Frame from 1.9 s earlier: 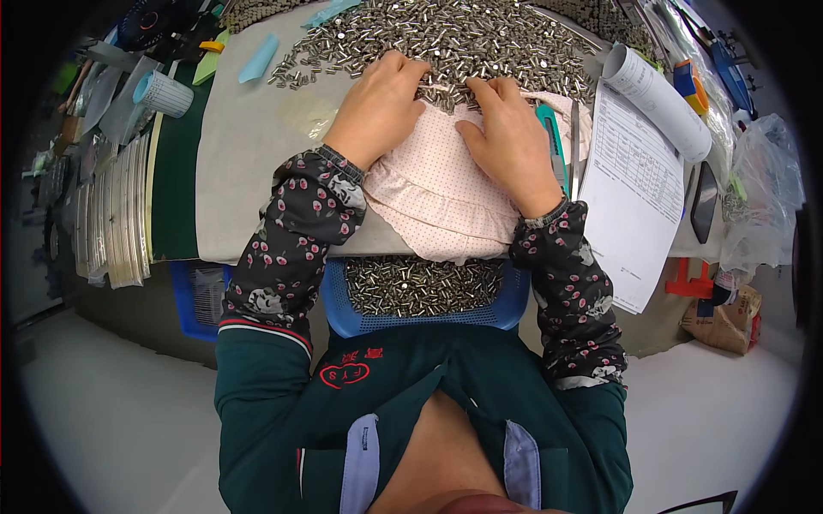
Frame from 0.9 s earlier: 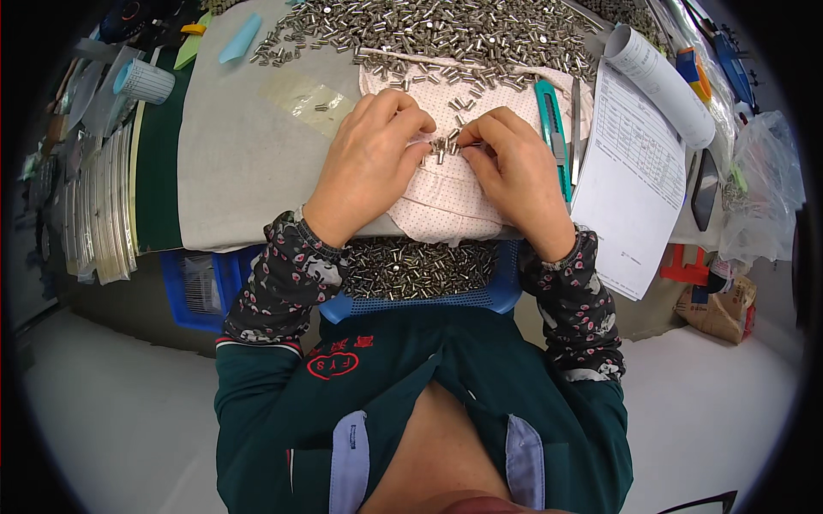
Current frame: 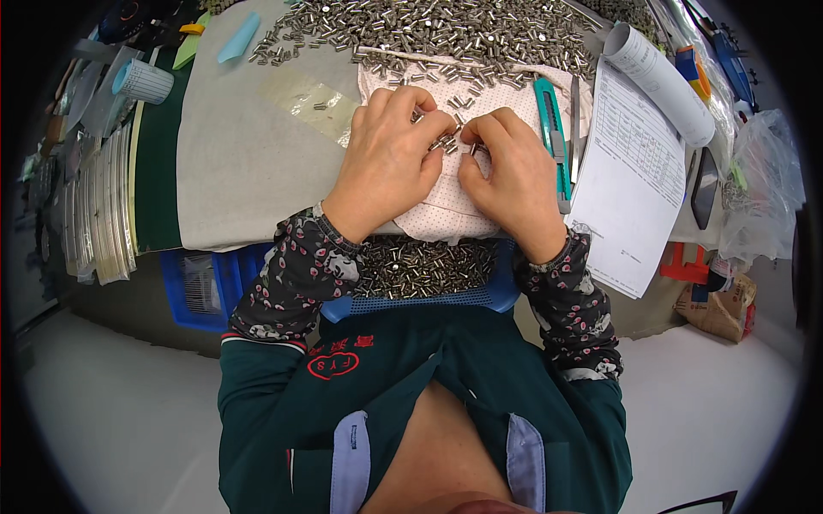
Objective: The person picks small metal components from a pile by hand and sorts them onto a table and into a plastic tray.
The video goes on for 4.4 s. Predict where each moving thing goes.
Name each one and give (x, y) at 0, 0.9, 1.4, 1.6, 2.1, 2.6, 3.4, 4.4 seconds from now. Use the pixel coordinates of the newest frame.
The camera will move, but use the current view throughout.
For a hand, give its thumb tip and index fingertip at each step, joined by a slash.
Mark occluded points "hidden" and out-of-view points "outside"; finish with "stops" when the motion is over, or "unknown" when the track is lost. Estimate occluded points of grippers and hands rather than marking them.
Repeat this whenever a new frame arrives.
bunch of small metal pins: (447, 145) (453, 148) (454, 148) (458, 149) (457, 148) (413, 141) (450, 146) (456, 144)
left hand: (436, 151)/(443, 131) (432, 144)/(441, 137) (431, 145)/(439, 134) (447, 155)/(453, 140) (449, 155)/(450, 142) (306, 126)/(300, 112) (424, 151)/(425, 144) (443, 153)/(436, 145)
right hand: (469, 153)/(472, 142) (478, 160)/(479, 146) (477, 150)/(485, 147) (494, 145)/(489, 138) (499, 153)/(490, 143) (500, 146)/(484, 130) (499, 141)/(492, 130) (460, 153)/(464, 139)

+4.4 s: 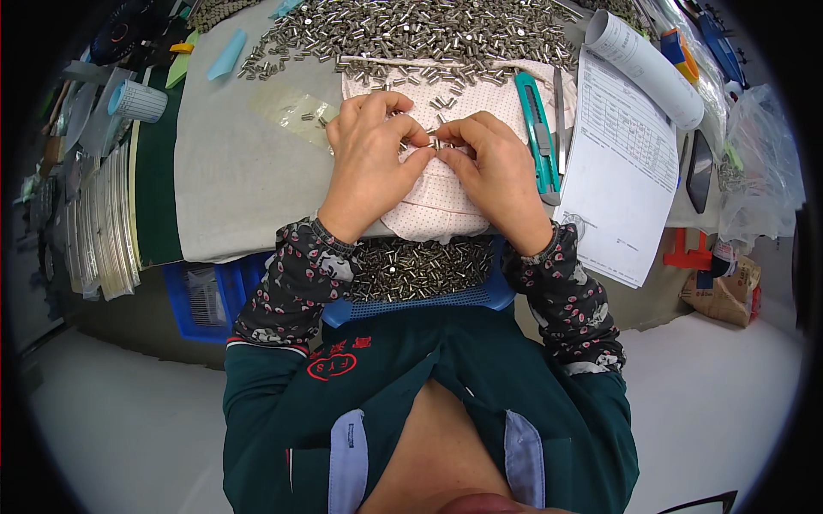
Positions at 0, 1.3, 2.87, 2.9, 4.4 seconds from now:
bunch of small metal pins: (435, 144) (402, 146) (411, 148) stops
left hand: (423, 154)/(415, 147) (394, 163)/(393, 142) (398, 150)/(402, 141) (399, 148)/(404, 139) (393, 149)/(402, 134)
right hand: (439, 153)/(442, 138) (439, 147)/(439, 134) (423, 151)/(427, 145) (423, 151)/(427, 144) (446, 145)/(439, 137)

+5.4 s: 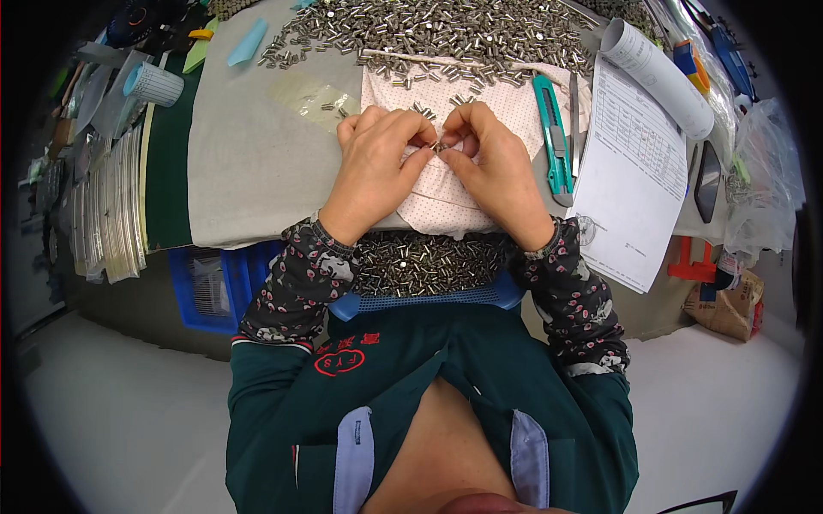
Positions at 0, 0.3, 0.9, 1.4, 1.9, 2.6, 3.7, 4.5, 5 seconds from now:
bunch of small metal pins: hidden hidden hidden (445, 145) (447, 141) (456, 148) (457, 148) (457, 156) (456, 191)
left hand: (425, 154)/(426, 136) (425, 156)/(422, 128) (419, 143)/(418, 120) (431, 159)/(433, 141) (439, 150)/(442, 129) (433, 141)/(441, 136) (436, 160)/(430, 145) (445, 165)/(437, 154) (442, 197)/(438, 182)
right hand: (444, 152)/(451, 129) (442, 153)/(454, 123) (463, 133)/(465, 107) (461, 150)/(453, 135) (467, 147)/(467, 140) (481, 150)/(479, 143) (478, 146)/(473, 138) (465, 162)/(474, 154) (472, 182)/(471, 173)

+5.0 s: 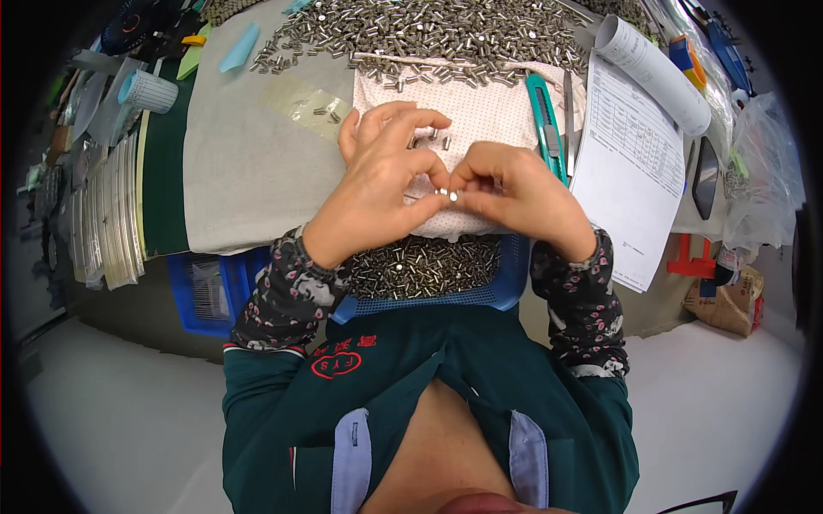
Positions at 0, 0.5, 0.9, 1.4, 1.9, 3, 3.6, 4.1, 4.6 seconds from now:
left hand: (434, 200)/(429, 185) (408, 151)/(409, 133) (416, 147)/(409, 137) (406, 142)/(413, 130) (419, 154)/(420, 141) (421, 143)/(430, 133) (400, 140)/(409, 118) (392, 148)/(398, 142) (400, 143)/(410, 139)
right hand: (464, 185)/(463, 175) (437, 148)/(436, 131) (446, 142)/(441, 133) (451, 147)/(441, 136) (456, 137)/(449, 130) (462, 137)/(455, 133) (438, 151)/(437, 135) unknown

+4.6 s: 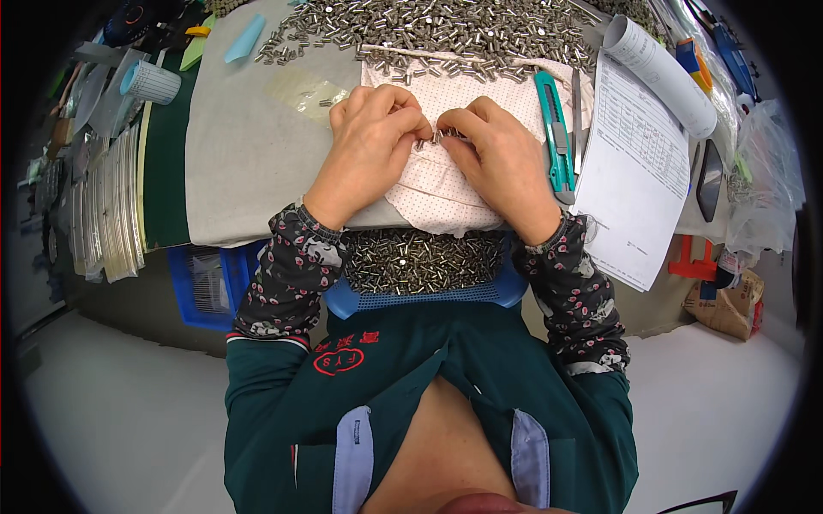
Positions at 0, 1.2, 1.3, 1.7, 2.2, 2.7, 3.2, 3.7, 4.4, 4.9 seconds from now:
heap of small metal pins: (441, 28) (441, 28) (441, 28) (441, 28) (441, 28) (441, 28) (441, 28) outside (451, 1) (454, 54)
left hand: (409, 137)/(419, 133) (424, 139)/(428, 128) (426, 140)/(429, 128) (429, 147)/(431, 139) (431, 157)/(433, 148) (346, 145)/(342, 134) (300, 87)/(287, 68) (385, 10)/outside (461, 16)/outside (448, 64)/(462, 15)
right hand: (447, 141)/(446, 130) (465, 132)/(458, 123) (455, 136)/(452, 128) (448, 147)/(452, 136) (450, 156)/(452, 143) (426, 183)/(421, 173) (431, 210)/(425, 197) (486, 6)/outside outside (450, 36)/(456, 26)

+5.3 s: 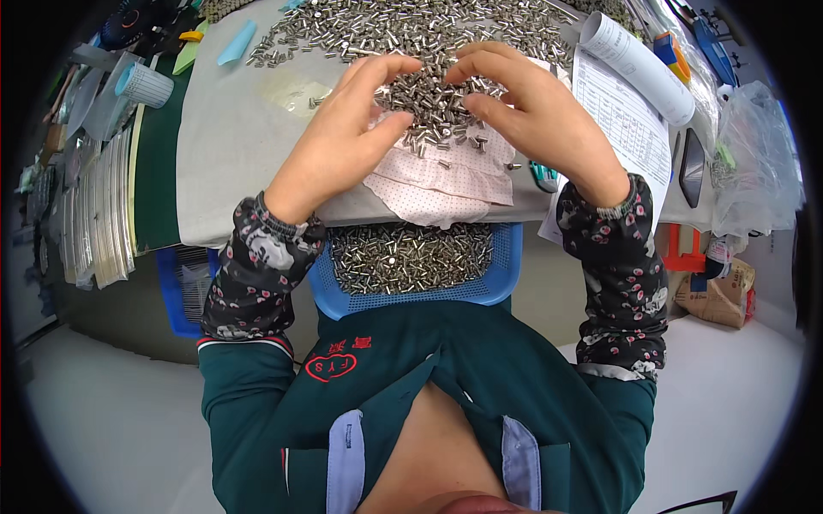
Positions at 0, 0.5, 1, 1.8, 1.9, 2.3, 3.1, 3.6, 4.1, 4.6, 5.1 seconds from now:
bunch of small metal pins: hidden (469, 142) (435, 153) (425, 159) (424, 159) (429, 163) (429, 163) (430, 164) (431, 220) hidden hidden
bunch of small metal pins: hidden hidden hidden hidden hidden hidden hidden (432, 141) (432, 141) (420, 161) (420, 162)
left hand: (402, 114)/(413, 66) (444, 169)/(452, 143) (416, 168)/(414, 156) (413, 167)/(415, 152) (413, 168)/(414, 152) (409, 169)/(410, 155) (415, 167)/(410, 161) (417, 173)/(411, 164) (415, 212)/(415, 202) (413, 173)/(416, 149) (410, 173)/(414, 153)
right hand: (467, 98)/(456, 79) (518, 154)/(516, 150) (460, 158)/(459, 149) (439, 167)/(438, 156) (438, 168)/(438, 156) (456, 163)/(455, 157) (444, 165)/(450, 164) (438, 171)/(444, 165) (440, 216)/(443, 207) (440, 168)/(441, 157) (445, 173)/(437, 158)

